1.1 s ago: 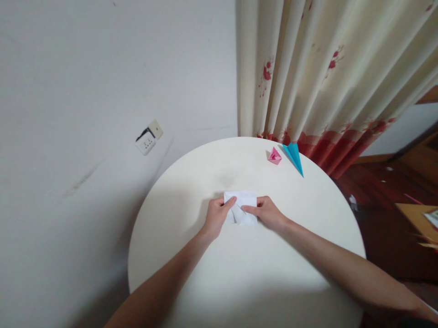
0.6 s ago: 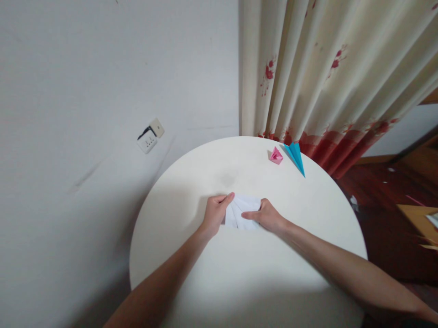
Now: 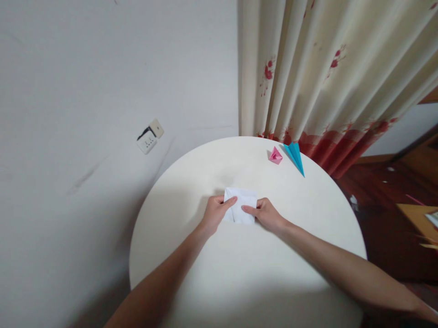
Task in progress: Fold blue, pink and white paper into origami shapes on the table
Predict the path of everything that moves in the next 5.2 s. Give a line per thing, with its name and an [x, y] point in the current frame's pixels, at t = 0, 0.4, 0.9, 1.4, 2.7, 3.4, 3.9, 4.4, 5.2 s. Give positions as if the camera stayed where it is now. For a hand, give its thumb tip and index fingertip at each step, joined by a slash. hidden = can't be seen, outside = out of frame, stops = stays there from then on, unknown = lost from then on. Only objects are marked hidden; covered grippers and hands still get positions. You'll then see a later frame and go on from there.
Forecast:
folded white paper: [240, 206] [240, 205] [241, 211] [244, 201] [242, 208] [241, 208] [240, 208] [243, 201] [245, 196]
left hand: [239, 199]/[239, 203] [238, 198]/[238, 200] [235, 196]/[237, 203] [242, 200]/[237, 188] [237, 199]/[232, 187] [237, 199]/[233, 188] [237, 200]/[233, 188] [237, 197]/[233, 187] [234, 199]/[235, 202]
right hand: [243, 209]/[243, 213] [247, 201]/[246, 211] [243, 211]/[243, 213] [249, 197]/[245, 204] [251, 198]/[249, 193] [251, 200]/[245, 195] [250, 201]/[246, 198] [253, 193]/[254, 199] [258, 188]/[257, 194]

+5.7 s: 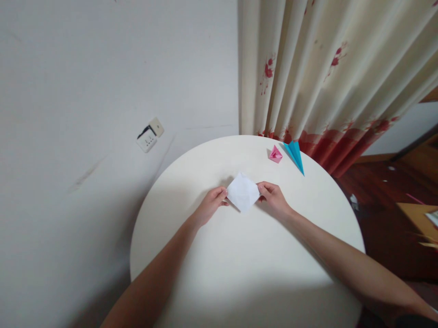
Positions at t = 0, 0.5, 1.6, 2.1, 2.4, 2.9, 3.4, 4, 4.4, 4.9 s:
folded white paper: [243, 192] [243, 194] [238, 203] [238, 206] [239, 206] [237, 210] stops
left hand: [229, 191]/[229, 198] [232, 192]/[234, 195] [226, 202]/[226, 204] [228, 205]/[219, 212] [227, 202]/[228, 213] [237, 215]/[242, 217] [235, 212]/[242, 197] [238, 217]/[241, 196] unknown
right hand: [257, 186]/[255, 192] [255, 188]/[251, 194] [251, 207]/[254, 206] [250, 203]/[255, 209] [248, 203]/[249, 209] [243, 211]/[239, 204] [240, 215]/[238, 205] [238, 221]/[238, 198] [233, 232]/[237, 200] [230, 235]/[236, 204]

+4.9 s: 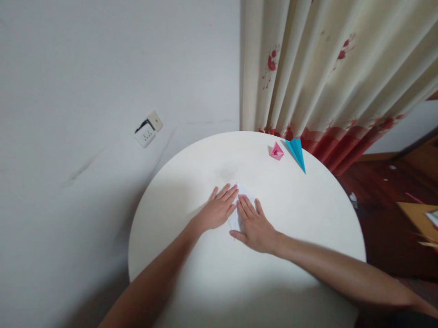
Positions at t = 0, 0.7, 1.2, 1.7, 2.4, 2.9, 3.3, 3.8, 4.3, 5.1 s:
folded white paper: [236, 211] [238, 205] [236, 206] [236, 207] [234, 206] [236, 208] [238, 212] [239, 209] [257, 187] [234, 208]
left hand: [235, 206]/[241, 192] [232, 199]/[238, 186] [232, 200]/[238, 187] [230, 206]/[233, 189] [230, 210]/[228, 191] [230, 214]/[228, 202] [232, 210]/[228, 204] [237, 201]/[234, 186] [211, 179]/[210, 173] [231, 204]/[241, 194]
right hand: [229, 234]/[235, 202] [232, 250]/[230, 219] [232, 235]/[235, 208] [234, 236]/[234, 210] [241, 214]/[241, 196] [244, 213]/[246, 194] [244, 212]/[248, 200] [243, 208]/[243, 205] [257, 193]/[255, 192] [240, 213]/[231, 205]

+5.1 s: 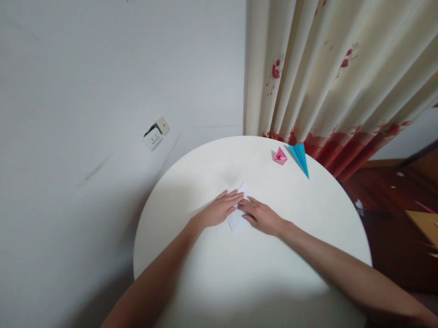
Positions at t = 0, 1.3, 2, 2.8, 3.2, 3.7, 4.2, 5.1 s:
folded white paper: [237, 211] [240, 205] [240, 208] [241, 210] [246, 214] [246, 215] [248, 215] [242, 217]
left hand: [235, 206]/[245, 198] [240, 214]/[244, 195] [235, 222]/[241, 197] [238, 213]/[247, 211] [245, 221]/[253, 211] [242, 220]/[252, 212] [246, 220]/[252, 212] [243, 212]/[248, 200]
right hand: [243, 216]/[235, 208] [242, 218]/[243, 198] [245, 233]/[242, 198] [254, 207]/[251, 198] [255, 204]/[257, 201] [252, 206]/[253, 200] [255, 206]/[251, 193] [248, 212]/[246, 215]

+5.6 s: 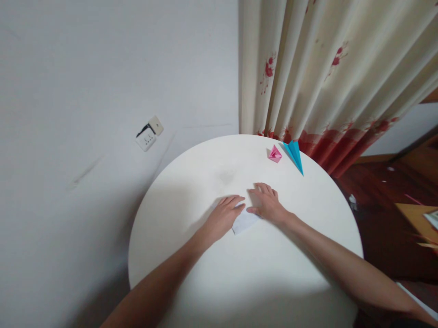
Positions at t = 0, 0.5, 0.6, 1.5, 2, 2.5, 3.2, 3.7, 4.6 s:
folded white paper: [243, 217] [246, 218] [246, 217] [239, 208] [240, 207] [240, 203] [241, 202] [242, 201] [233, 202]
left hand: [240, 213]/[246, 208] [242, 224]/[251, 208] [243, 223]/[251, 207] [237, 215]/[240, 196] [238, 218]/[239, 213] [237, 208]/[241, 206] [234, 208]/[242, 206] [236, 214]/[241, 203] [227, 204]/[226, 194]
right hand: [249, 210]/[248, 191] [261, 222]/[253, 190] [260, 215]/[254, 188] [241, 219]/[241, 196] [244, 221]/[241, 196] [246, 206]/[242, 207] [250, 200]/[249, 187] [244, 206]/[250, 188] [240, 214]/[239, 195]

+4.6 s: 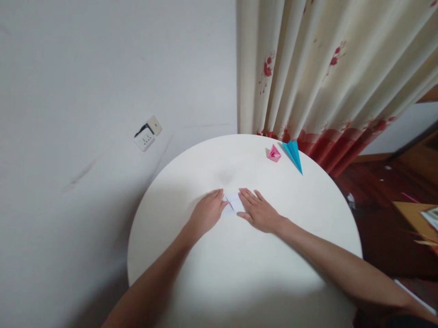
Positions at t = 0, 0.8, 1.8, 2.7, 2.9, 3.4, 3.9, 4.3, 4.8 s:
folded white paper: [232, 202] [238, 209] [237, 212] [236, 216] [236, 217] [234, 220] [234, 220] [240, 207] [244, 206]
left hand: [227, 205]/[226, 194] [229, 202]/[234, 192] [228, 204]/[230, 198] [228, 206]/[230, 202] [228, 207]/[228, 204] [229, 205]/[229, 206] [233, 201]/[236, 202] [232, 202]/[232, 199] [235, 211]/[235, 208]
right hand: [239, 215]/[238, 195] [251, 204]/[244, 195] [249, 204]/[249, 201] [249, 206]/[249, 204] [249, 206]/[248, 203] [246, 204]/[246, 199] [247, 200]/[249, 203] [259, 189]/[257, 187] [259, 185]/[254, 183]

